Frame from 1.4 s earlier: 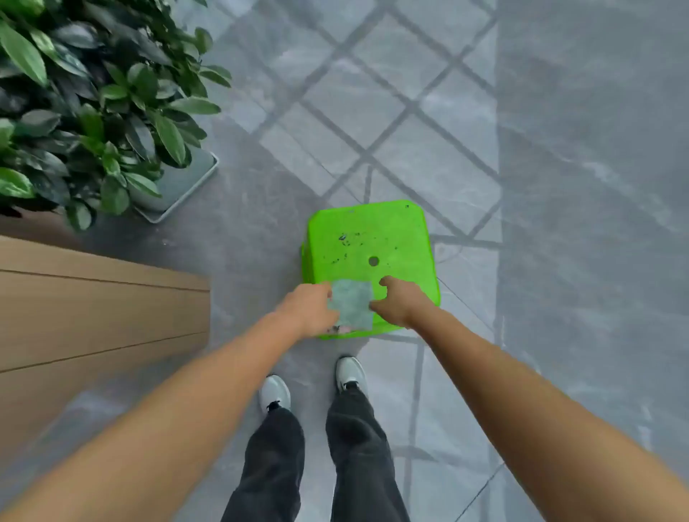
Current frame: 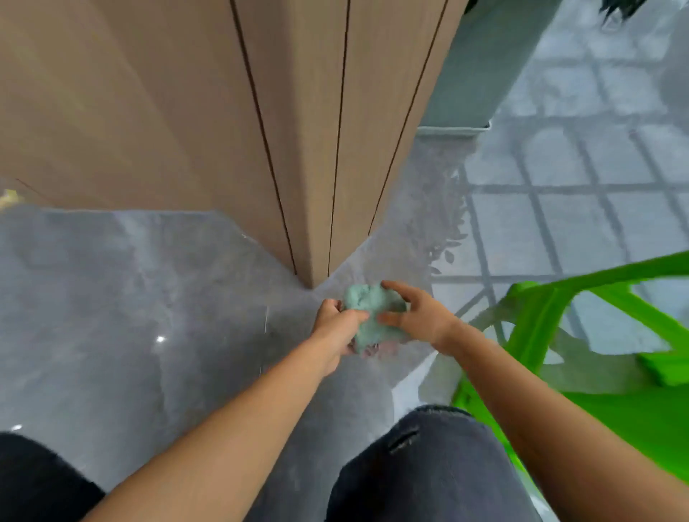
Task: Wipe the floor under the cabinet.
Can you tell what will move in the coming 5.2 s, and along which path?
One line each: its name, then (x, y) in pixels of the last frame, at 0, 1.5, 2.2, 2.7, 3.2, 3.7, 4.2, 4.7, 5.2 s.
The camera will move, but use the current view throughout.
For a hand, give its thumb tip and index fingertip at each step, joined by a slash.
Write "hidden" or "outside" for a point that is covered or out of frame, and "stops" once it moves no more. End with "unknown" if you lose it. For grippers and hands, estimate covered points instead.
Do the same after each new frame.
pale green cloth: (374, 313) (370, 246) (377, 241) (306, 305) (214, 233) (317, 315) (246, 263) (275, 293) (373, 252)
left hand: (366, 312)/(354, 308) (311, 345)/(261, 297) (310, 345)/(262, 298) (281, 353)/(228, 309) (268, 354)/(207, 319) (272, 352)/(209, 317) (271, 350)/(209, 317) (273, 352)/(209, 316) (294, 350)/(235, 320)
right hand: (378, 315)/(380, 284) (353, 265)/(370, 242) (368, 260)/(378, 238) (313, 331)/(307, 308) (213, 257)/(214, 229) (313, 354)/(318, 319) (231, 299)/(241, 261) (278, 322)/(270, 292) (370, 270)/(375, 248)

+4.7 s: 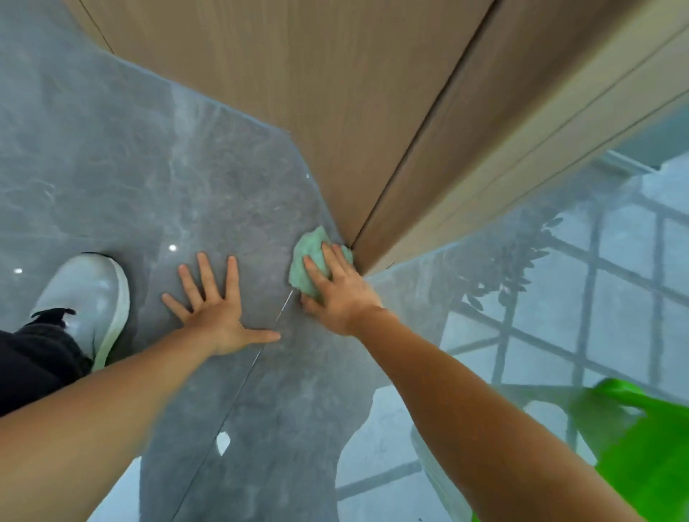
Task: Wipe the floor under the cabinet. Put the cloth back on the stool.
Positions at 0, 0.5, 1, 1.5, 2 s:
pale green cloth: (317, 260) (453, 261) (369, 356) outside hidden
left hand: (287, 334)/(227, 254) (311, 340)/(255, 271) (382, 316)/(359, 316) outside unknown
right hand: (306, 298)/(310, 257) (441, 283)/(456, 257) (383, 368)/(359, 336) outside unknown

